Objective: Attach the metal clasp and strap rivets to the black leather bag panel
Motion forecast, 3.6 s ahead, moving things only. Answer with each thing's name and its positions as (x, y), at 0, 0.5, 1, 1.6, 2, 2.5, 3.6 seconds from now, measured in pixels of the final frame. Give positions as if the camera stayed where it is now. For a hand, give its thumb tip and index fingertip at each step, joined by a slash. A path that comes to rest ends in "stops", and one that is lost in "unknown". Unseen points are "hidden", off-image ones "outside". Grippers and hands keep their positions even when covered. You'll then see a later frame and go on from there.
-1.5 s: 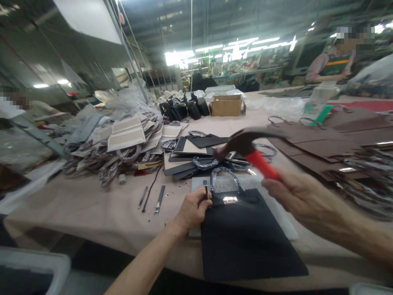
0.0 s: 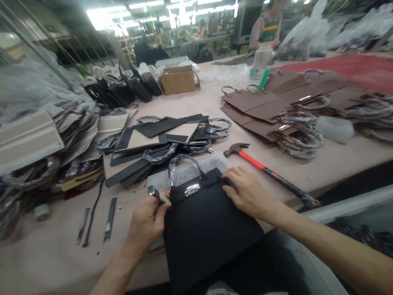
metal punch with taped handle: (159, 196) (140, 189) (183, 178) (193, 180) (198, 184) (202, 186) (203, 180)
left hand: (167, 201)/(171, 198) (164, 193)/(166, 188) (197, 183)/(199, 180) (207, 184)/(210, 179) (210, 185)/(212, 180) stops
right hand: (227, 182)/(222, 177) (224, 192)/(219, 190) (227, 193)/(213, 192) (229, 199)/(217, 195) (228, 198)/(218, 195) (229, 198)/(218, 195) (237, 189)/(227, 187)

